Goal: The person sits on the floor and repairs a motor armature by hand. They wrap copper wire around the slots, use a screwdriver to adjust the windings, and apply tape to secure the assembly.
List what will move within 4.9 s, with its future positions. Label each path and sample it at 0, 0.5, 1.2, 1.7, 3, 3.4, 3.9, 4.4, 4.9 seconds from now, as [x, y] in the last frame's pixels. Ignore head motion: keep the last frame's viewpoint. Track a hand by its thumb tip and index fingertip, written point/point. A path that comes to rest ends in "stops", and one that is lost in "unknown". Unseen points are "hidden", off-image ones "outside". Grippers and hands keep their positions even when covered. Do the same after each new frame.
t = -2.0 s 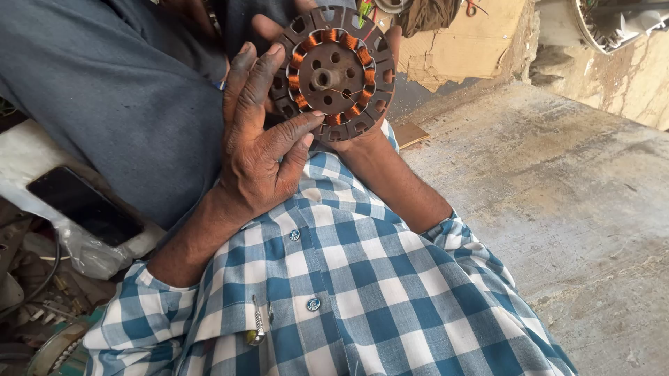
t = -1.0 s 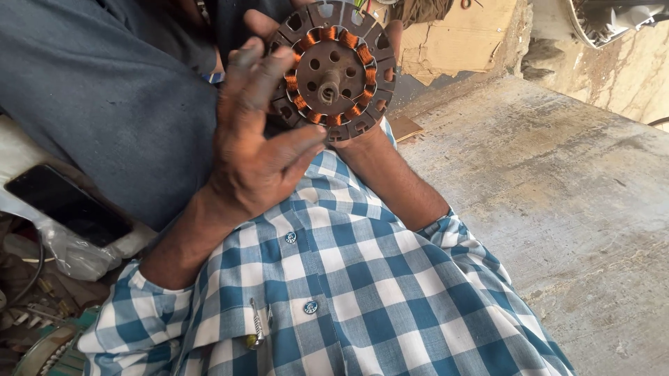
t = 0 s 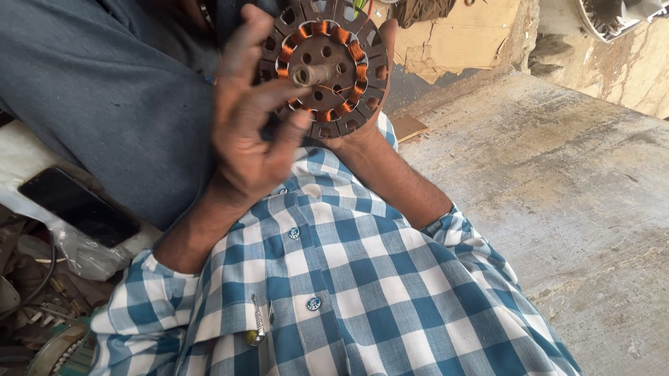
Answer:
round motor armature with copper coils and shaft: [323, 69] [321, 70] [329, 74] [325, 74] [325, 142] [330, 173] [327, 172] [328, 173] [277, 130]
left hand: [307, 108]/[307, 92] [347, 115]/[329, 103] [287, 110]/[272, 97] [305, 105]/[301, 100] [342, 87]/[350, 81] [371, 105]/[363, 111] [349, 209]/[319, 183] [298, 168]/[277, 167] [336, 189]/[245, 65]
right hand: [407, 6]/outside [399, 21]/outside [401, 28]/[314, 5] [392, 25]/[302, 3] [354, 88]/[291, 103] [361, 192]/[363, 174] [362, 174]/[365, 170] [337, 136]/[332, 106] [347, 97]/[333, 87]

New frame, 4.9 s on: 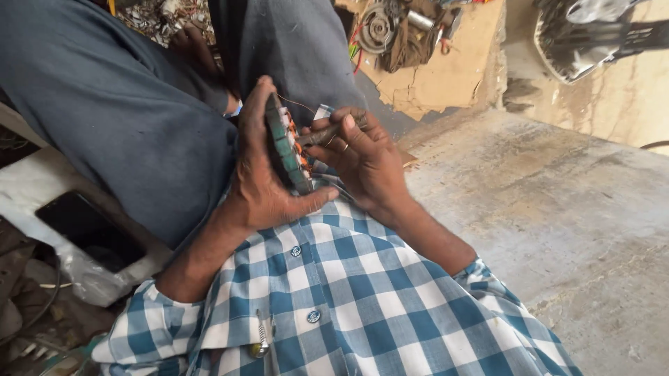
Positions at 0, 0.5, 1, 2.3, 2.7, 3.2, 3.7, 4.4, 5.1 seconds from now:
round motor armature with copper coils and shaft: [290, 144] [327, 148] [327, 137] [331, 145] [301, 146] stops
left hand: [340, 198]/[264, 89] [352, 202]/[309, 91] [324, 167]/[301, 100] [351, 201]/[330, 92] [323, 209]/[299, 108] [320, 212]/[297, 109] [322, 210]/[297, 108] stops
right hand: [348, 119]/[336, 112] [340, 148]/[338, 132] [374, 128]/[373, 116] [345, 140]/[342, 137] [339, 121]/[340, 111] [312, 158]/[323, 139] [317, 154]/[320, 124] [317, 158]/[314, 130] [318, 138]/[318, 143]

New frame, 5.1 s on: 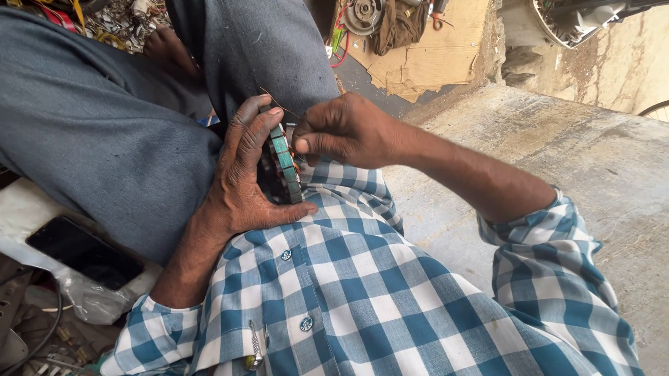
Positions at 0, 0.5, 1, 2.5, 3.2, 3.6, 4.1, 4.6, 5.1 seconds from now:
right hand: [299, 147]/[301, 151] [299, 136]/[306, 144] [311, 163]/[318, 152] [306, 152]/[310, 147] [301, 153]/[311, 147] [306, 149]/[304, 144] [299, 148]/[304, 143] [294, 157]/[295, 138] [300, 145]/[304, 135]

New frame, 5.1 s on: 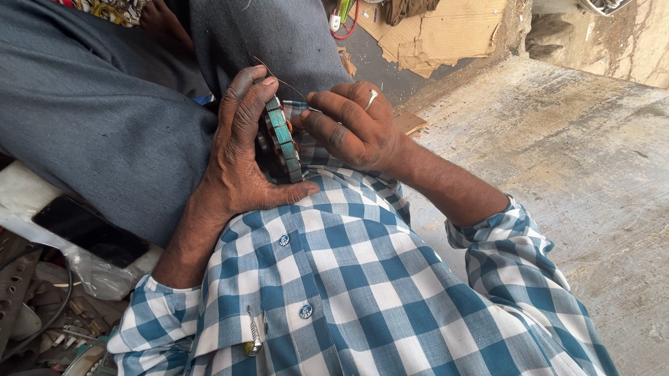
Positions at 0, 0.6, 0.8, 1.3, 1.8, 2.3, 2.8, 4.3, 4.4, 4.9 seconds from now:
right hand: [300, 125]/[304, 113] [298, 131]/[301, 125] [295, 134]/[298, 128] [297, 135]/[296, 121] [292, 117]/[305, 131] [318, 107]/[307, 92] [295, 126]/[310, 122] [330, 92]/[329, 108] [330, 92]/[330, 83] [300, 129]/[303, 120]

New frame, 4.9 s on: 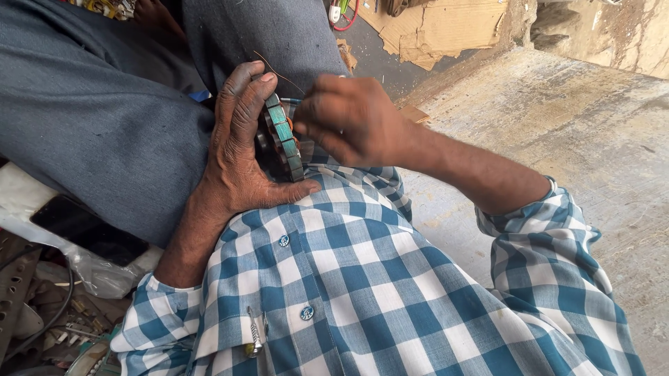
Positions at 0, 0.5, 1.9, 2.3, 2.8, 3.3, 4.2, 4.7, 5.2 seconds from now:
round motor armature with copper coils and shaft: [280, 129] [280, 130] [278, 135] [262, 139] [268, 140] [267, 137] [277, 118] [276, 139] [290, 148]
left hand: [317, 192]/[271, 85] [317, 192]/[270, 83] [319, 186]/[262, 85] [309, 203]/[237, 99] [319, 194]/[257, 103] [318, 185]/[254, 94] [310, 155]/[223, 79] [264, 167]/[244, 141] [266, 166]/[250, 144]
right hand: [298, 128]/[302, 118] [329, 110]/[336, 94] [312, 197]/[304, 148] [298, 171]/[297, 148] [295, 161]/[289, 151] [289, 148]/[285, 139] [302, 162]/[308, 128] [303, 193]/[305, 155] [310, 181]/[313, 144]

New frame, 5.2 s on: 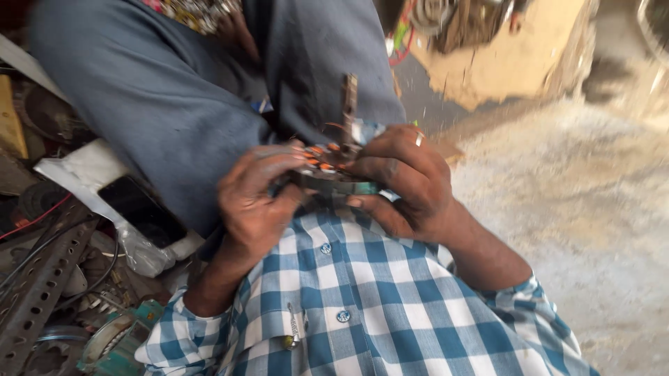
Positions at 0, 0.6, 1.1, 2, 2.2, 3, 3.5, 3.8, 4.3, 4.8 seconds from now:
round motor armature with copper coils and shaft: [337, 167] [356, 181] [361, 173] [350, 177] [352, 177] [353, 177] [354, 174] [354, 174] [359, 172] [350, 185]
blue-handled screwdriver: hidden hidden hidden [240, 231] [280, 238] [304, 209] [274, 166] [262, 149] [291, 133] [268, 205]
left hand: [310, 180]/[301, 158] outside unknown
right hand: [351, 200]/[359, 167] [364, 212]/[372, 184] [371, 200]/[379, 176] [361, 215]/[368, 186] [361, 216]/[368, 186] [360, 214]/[368, 184] [360, 212]/[371, 179] [359, 213]/[367, 183] [366, 211]/[375, 183] [376, 223]/[375, 198]

